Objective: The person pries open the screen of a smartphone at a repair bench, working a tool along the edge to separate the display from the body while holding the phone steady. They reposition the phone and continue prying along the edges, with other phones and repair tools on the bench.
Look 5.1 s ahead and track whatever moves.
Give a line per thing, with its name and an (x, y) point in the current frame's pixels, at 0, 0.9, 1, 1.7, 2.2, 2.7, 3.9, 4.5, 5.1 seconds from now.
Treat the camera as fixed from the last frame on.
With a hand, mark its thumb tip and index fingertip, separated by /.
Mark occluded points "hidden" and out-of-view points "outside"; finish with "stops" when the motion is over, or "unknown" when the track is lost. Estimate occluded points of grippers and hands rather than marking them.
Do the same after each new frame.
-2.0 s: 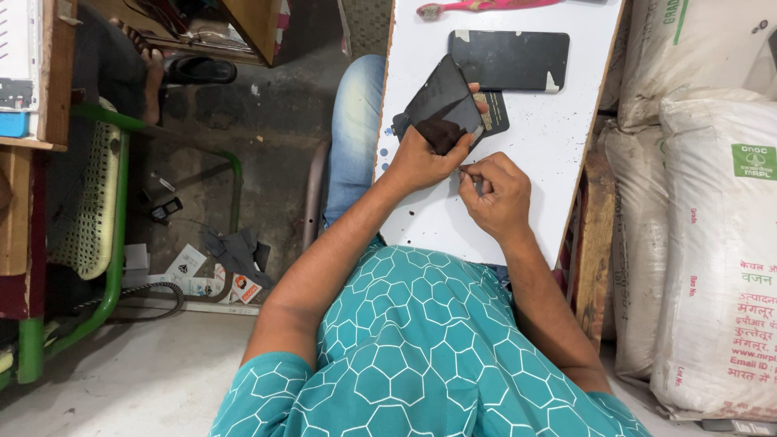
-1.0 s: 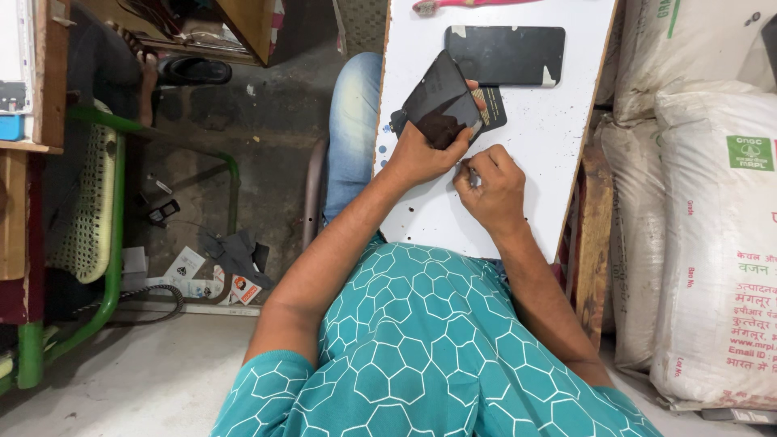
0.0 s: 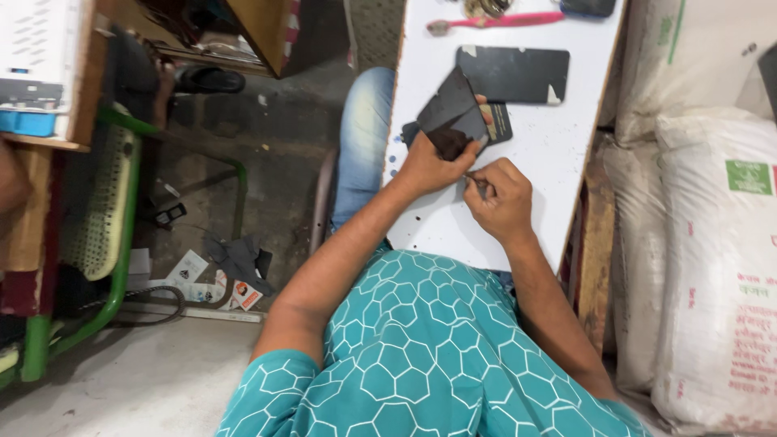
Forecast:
black smartphone with loose display: (453, 115) (457, 104) (457, 105) (454, 101) (454, 102) (456, 100) (459, 92) (456, 99) (456, 99)
small metal pry blade: (471, 177) (476, 172) (474, 171) (477, 168) (479, 158) (480, 157) (488, 154) (479, 160) (476, 166)
left hand: (478, 143)/(484, 117) (477, 138)/(486, 97) (476, 138)/(486, 96) (477, 137)/(486, 97) (474, 137)/(483, 96) (477, 135)/(483, 95) (478, 131)/(486, 92) (477, 135)/(485, 102) (479, 136)/(485, 102)
right hand: (470, 182)/(475, 180) (468, 174)/(473, 171) (467, 174)/(473, 172) (471, 170)/(476, 166) (475, 162)/(478, 154) (478, 163)/(479, 154) (488, 160)/(487, 152) (478, 168)/(477, 155) (475, 170)/(476, 162)

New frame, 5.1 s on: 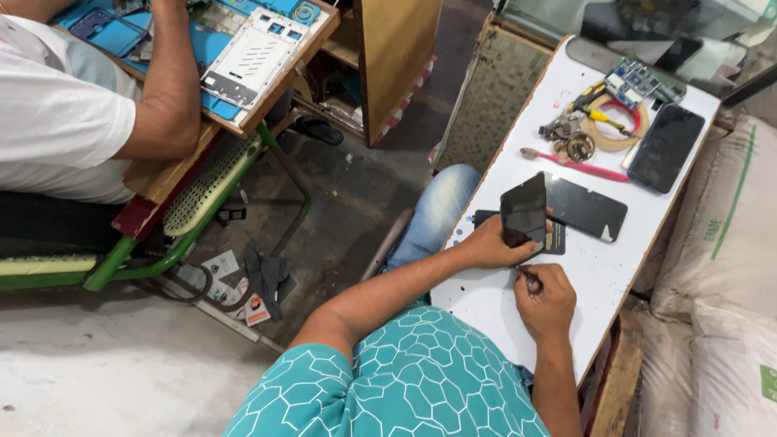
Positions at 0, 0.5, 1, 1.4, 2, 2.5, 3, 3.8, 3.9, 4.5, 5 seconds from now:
small metal pry blade: (523, 272) (521, 274) (524, 268) (523, 268) (521, 270) (521, 272) (520, 270) (564, 267) stops
right hand: (522, 275)/(524, 269) (518, 277)/(521, 271) (521, 272)/(525, 265) (518, 272)/(523, 265) (518, 273)/(522, 266) (517, 273)/(523, 270) (519, 275)/(524, 268) (555, 263)/(557, 254) (554, 264)/(563, 252) (448, 414)/(429, 386) (432, 407)/(427, 390)

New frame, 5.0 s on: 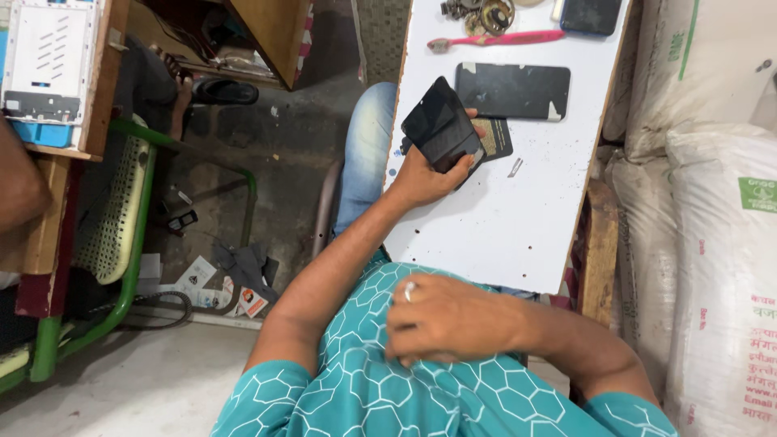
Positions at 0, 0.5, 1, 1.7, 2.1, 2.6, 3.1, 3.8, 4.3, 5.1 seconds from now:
black smartphone with loose display: (443, 126) (443, 125) (437, 118) (432, 100) (427, 99) (436, 114) (433, 110) (431, 83) (432, 83) (425, 96)
pink toothbrush: (498, 39) (498, 39) (489, 45) (502, 174) (497, 183) (500, 189) (478, 216) (502, 159) (496, 164) (498, 169)
left hand: (470, 161)/(475, 123) (470, 157)/(469, 114) (468, 154)/(463, 108) (462, 137)/(456, 101) (457, 135)/(451, 101) (462, 142)/(462, 115) (460, 139)/(458, 106) (461, 113)/(461, 85) (462, 116)/(462, 87) (460, 131)/(460, 108)
right hand: (406, 372)/(396, 358) (524, 55)/(530, 34) (527, 51)/(517, 39) (521, 199)/(518, 175) (507, 210)/(506, 187) (516, 218)/(513, 195) (490, 240)/(488, 217) (516, 184)/(513, 161) (509, 189)/(509, 165) (508, 193)/(508, 169)

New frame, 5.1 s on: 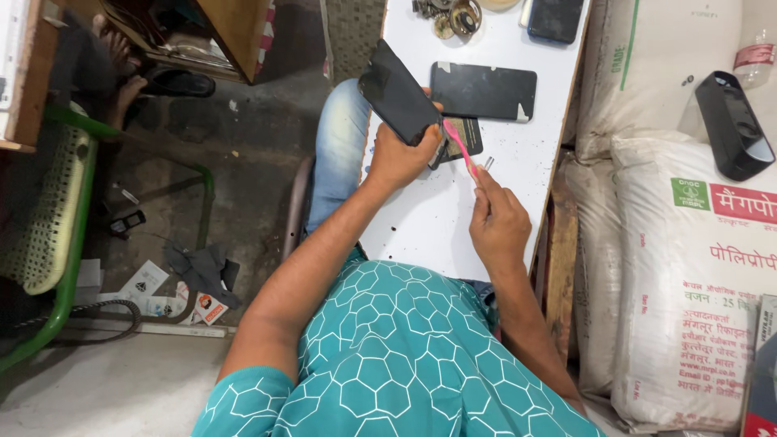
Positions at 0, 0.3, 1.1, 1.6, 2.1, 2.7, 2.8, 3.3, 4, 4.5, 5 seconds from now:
black smartphone with loose display: (401, 95) (402, 95) (419, 127) (341, 108) (364, 138) (405, 117) stops
small metal pry blade: (488, 164) (488, 164) (488, 164) (488, 164) (488, 164) (488, 164) (488, 164) (476, 171) (476, 178) (478, 177) (501, 156)
pink toothbrush: (472, 168) (468, 186) (525, 104) (506, 46) (501, 52) stops
left hand: (434, 130)/(434, 108) (433, 130)/(436, 111) (444, 144)/(445, 115) (391, 112)/(362, 75) (406, 146)/(395, 117) (440, 133)/(431, 102) (437, 131)/(429, 102) (436, 132)/(430, 103) (438, 133)/(428, 95) (437, 132)/(429, 94) (440, 136)/(433, 103)
right hand: (480, 191)/(480, 168) (478, 210)/(477, 187) (551, 142)/(544, 118) (530, 51)/(523, 39) (508, 133)/(510, 123) (481, 173)/(490, 153) (480, 171)/(489, 152) (473, 169)/(475, 160) (485, 177)/(485, 173) (487, 172)/(489, 169) (499, 159)/(500, 144)

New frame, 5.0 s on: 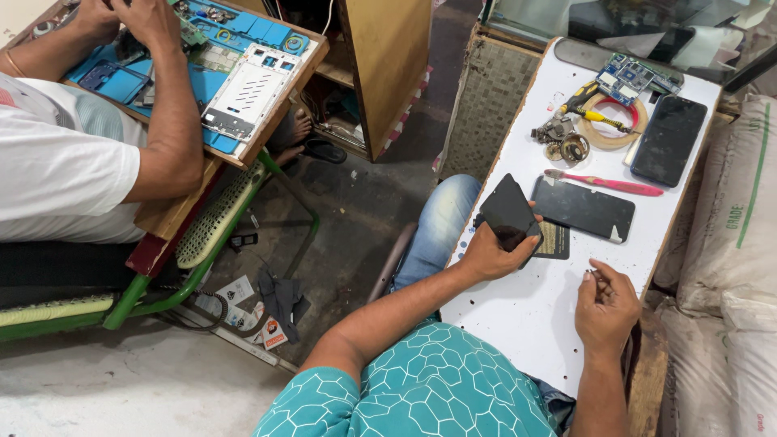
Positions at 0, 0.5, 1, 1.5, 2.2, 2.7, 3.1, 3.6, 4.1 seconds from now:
small metal pry blade: (592, 272) (576, 275) (560, 253) (546, 249) (545, 250) (547, 253) (552, 268) (549, 268) (548, 260)
left hand: (535, 241)/(535, 213) (530, 243)/(534, 235) (524, 233)/(525, 221) (520, 232)/(522, 225) (520, 234)/(524, 214) (523, 236)/(527, 231) (524, 241)/(533, 240) (523, 251)/(533, 244) (530, 235)/(534, 230)
right hand: (589, 278)/(591, 264) (571, 278)/(571, 271) (553, 257)/(552, 250) (541, 255)/(545, 248) (539, 258)/(543, 250) (540, 262)/(544, 255) (542, 273)/(546, 266) (543, 276)/(546, 269) (545, 263)/(549, 256)

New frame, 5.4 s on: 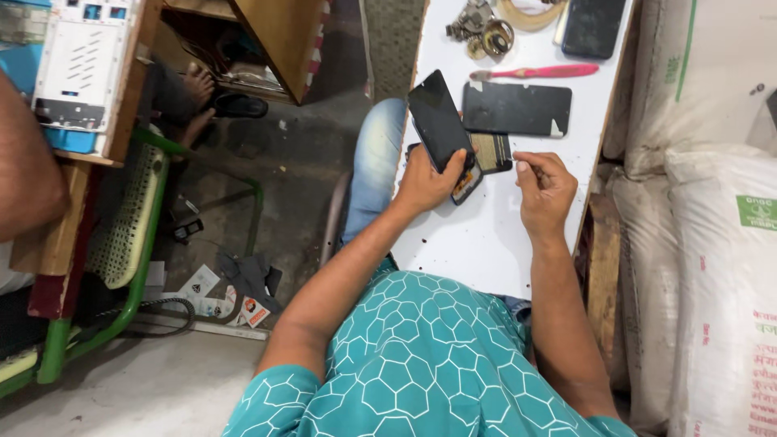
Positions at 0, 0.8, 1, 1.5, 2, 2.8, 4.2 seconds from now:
small metal pry blade: (517, 161) (491, 165) (487, 166) (487, 167) (487, 167) (487, 175) (488, 177)
right hand: (519, 162)/(516, 155) (495, 172)/(497, 158) (492, 172)/(495, 159) (489, 171)/(493, 162) (489, 167)/(492, 162) (490, 178)/(492, 173) (492, 178)/(492, 174)

